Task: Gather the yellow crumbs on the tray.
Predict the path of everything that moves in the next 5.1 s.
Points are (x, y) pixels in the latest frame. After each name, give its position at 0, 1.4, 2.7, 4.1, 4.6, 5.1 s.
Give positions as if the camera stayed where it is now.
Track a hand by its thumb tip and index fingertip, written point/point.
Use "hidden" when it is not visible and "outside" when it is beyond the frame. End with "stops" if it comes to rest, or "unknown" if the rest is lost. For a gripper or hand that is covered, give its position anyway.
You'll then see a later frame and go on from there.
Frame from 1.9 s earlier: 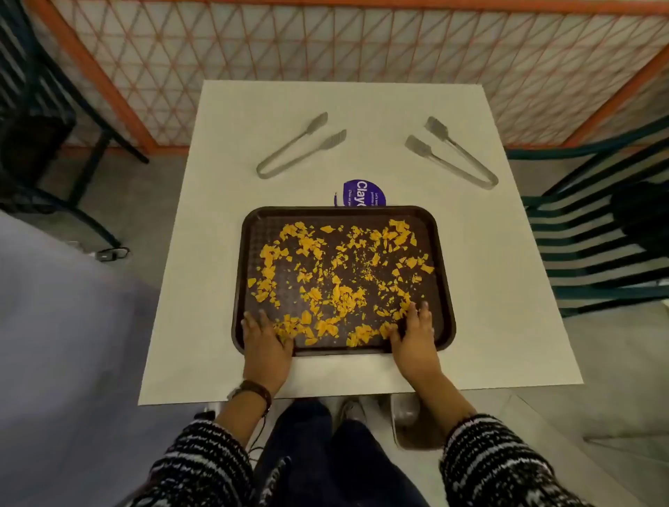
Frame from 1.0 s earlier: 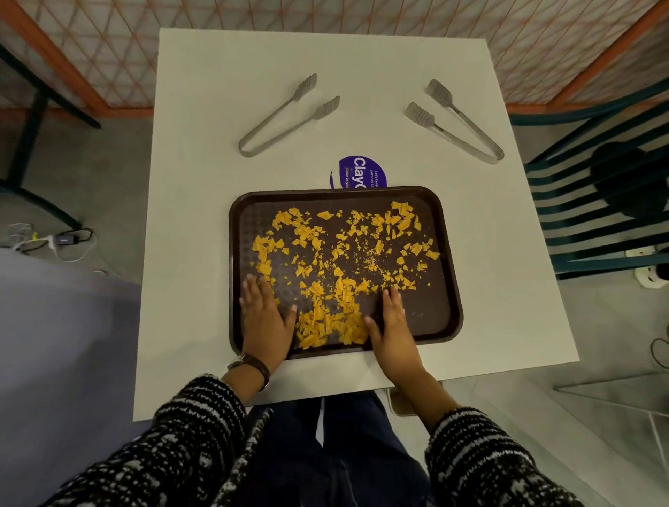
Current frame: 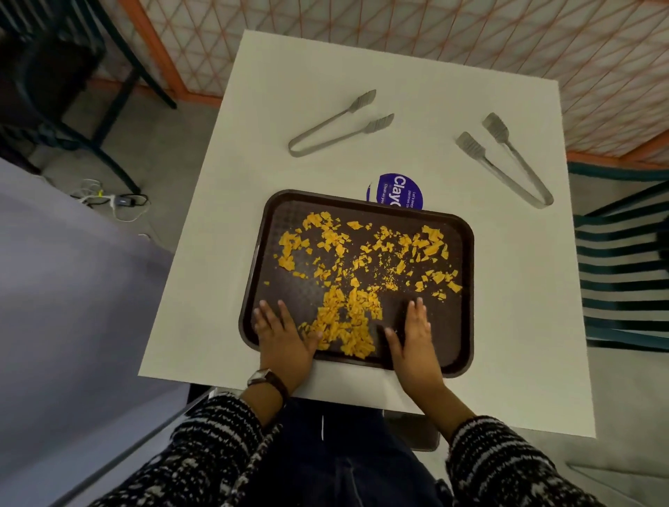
left hand: (316, 323)/(276, 303) (333, 333)/(317, 294) (326, 336)/(315, 273) (338, 342)/(324, 264) (339, 320)/(307, 285) (299, 284)/(276, 254)
right hand: (385, 328)/(411, 300) (380, 316)/(411, 298) (361, 330)/(392, 276) (364, 324)/(396, 274) (347, 318)/(378, 291) (416, 308)/(450, 294)

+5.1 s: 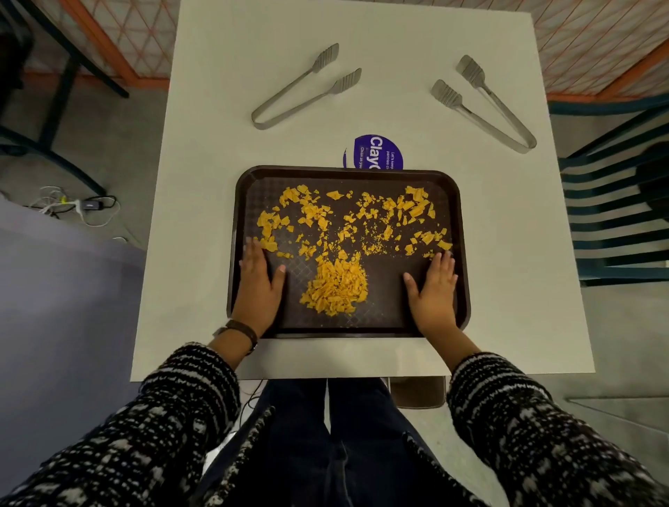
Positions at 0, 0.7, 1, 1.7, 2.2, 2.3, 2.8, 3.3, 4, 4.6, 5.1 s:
left hand: (284, 263)/(255, 236) (309, 269)/(286, 238) (288, 259)/(258, 235) (292, 256)/(268, 227) (341, 275)/(323, 239) (328, 267)/(310, 232) (304, 239)/(277, 211) (293, 231)/(266, 202) (312, 244)/(291, 210) (339, 233)/(321, 197) (313, 208)/(292, 176)
right hand: (407, 272)/(441, 253) (407, 268)/(440, 250) (349, 279)/(376, 249) (358, 266)/(386, 238) (413, 245)/(442, 223) (407, 240)/(437, 220) (401, 239)/(427, 214) (343, 258)/(359, 227) (344, 253)/(368, 224) (421, 212)/(441, 192) (349, 244)/(358, 212)

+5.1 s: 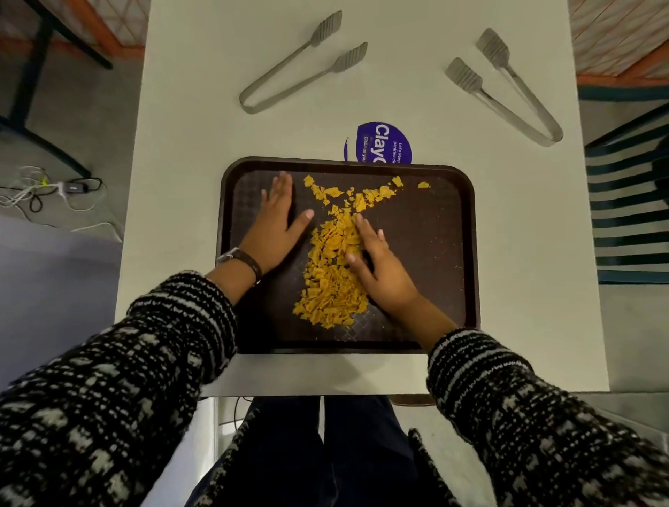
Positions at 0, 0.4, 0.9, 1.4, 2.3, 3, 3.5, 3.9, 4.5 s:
yellow crumbs: (333, 267) (339, 275) (335, 267) (335, 280) (329, 279) (337, 278) (334, 277) (341, 278) (341, 279)
left hand: (310, 209)/(286, 170) (352, 229)/(347, 195) (330, 206)/(319, 173) (330, 237)/(330, 206) (292, 222)/(283, 194) (325, 251)/(312, 220) (319, 249)/(309, 218) (323, 251)/(311, 220) (326, 254)/(312, 222)
right hand: (349, 251)/(361, 213) (409, 207)/(430, 182) (354, 223)/(353, 200) (339, 218)/(341, 193) (342, 239)/(346, 215) (414, 229)/(434, 210) (428, 245)/(440, 226) (367, 245)/(384, 216) (384, 208)/(403, 187)

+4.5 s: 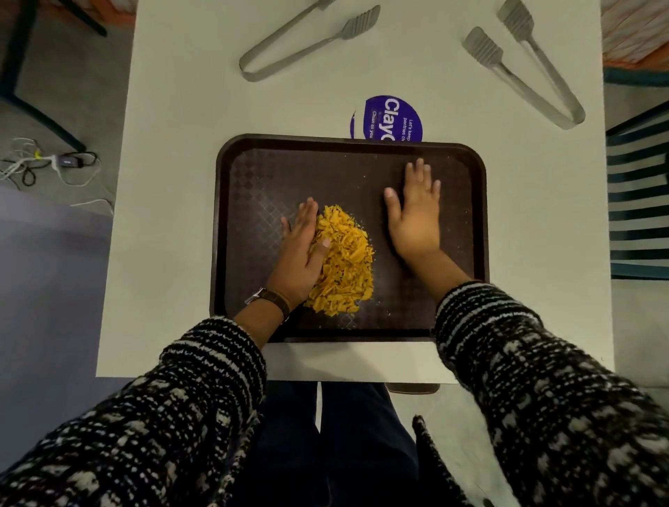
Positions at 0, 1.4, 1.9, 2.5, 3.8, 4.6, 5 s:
left hand: (327, 234)/(313, 200) (281, 191)/(254, 157) (317, 221)/(305, 187) (340, 225)/(334, 196) (340, 326)/(318, 239) (348, 300)/(316, 224) (337, 302)/(305, 226)
right hand: (390, 188)/(411, 166) (434, 236)/(447, 217) (399, 212)/(407, 189) (345, 234)/(351, 205) (355, 321)/(360, 241) (344, 302)/(366, 231) (354, 300)/(382, 239)

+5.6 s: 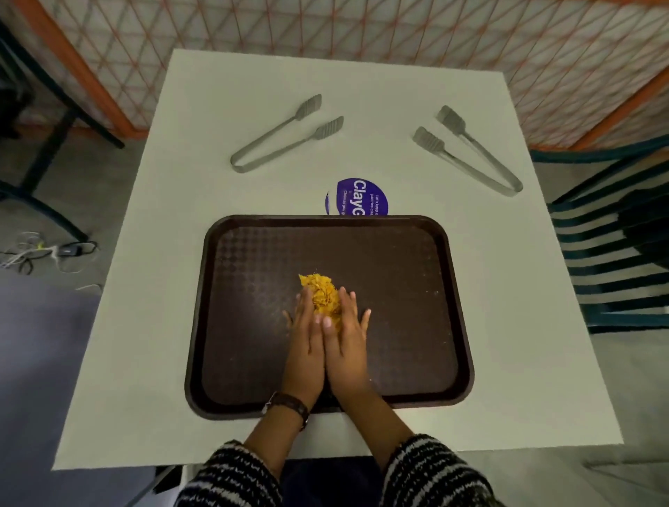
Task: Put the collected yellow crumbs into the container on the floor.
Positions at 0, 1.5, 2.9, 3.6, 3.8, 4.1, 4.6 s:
yellow crumbs: (324, 299) (426, 438) (422, 450) (417, 451) stops
left hand: (322, 314)/(312, 286) (396, 393)/(411, 380) (411, 430)/(419, 433) (424, 428)/(435, 441) (436, 446)/(441, 455) (442, 499)/(443, 475) (309, 406)/(316, 379)
right hand: (328, 313)/(339, 287) (431, 400)/(421, 389) (431, 443)/(420, 437) (429, 442)/(417, 440) (439, 448)/(421, 442) outside/(454, 505) (403, 390)/(390, 365)

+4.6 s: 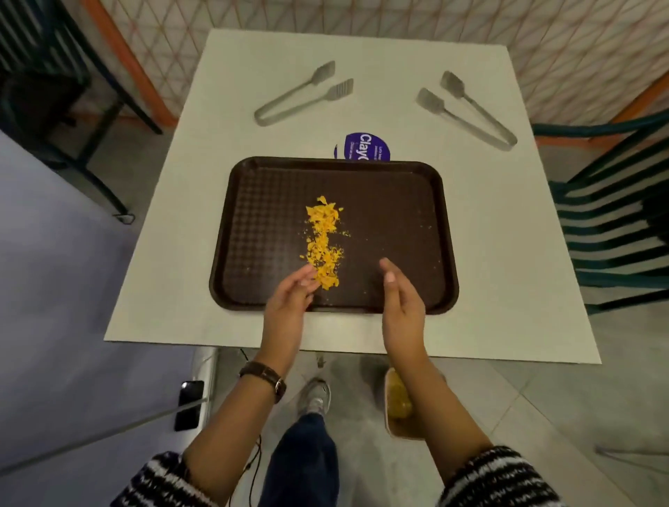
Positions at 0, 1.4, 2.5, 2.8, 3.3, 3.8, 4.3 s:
yellow crumbs: (324, 244) (313, 258) (315, 233) (325, 249) (370, 241) (495, 389) (428, 402)
left hand: (307, 281)/(314, 265) (278, 220)/(273, 207) (319, 230)/(315, 221) (307, 232)/(328, 223) (350, 220)/(374, 207) (478, 364)/(504, 349) (422, 383)/(430, 383)
right hand: (386, 275)/(378, 261) (332, 295)/(346, 226) (316, 222)/(318, 211) (342, 232)/(329, 222) (391, 223)/(381, 206) (521, 375)/(505, 348) (457, 393)/(437, 383)

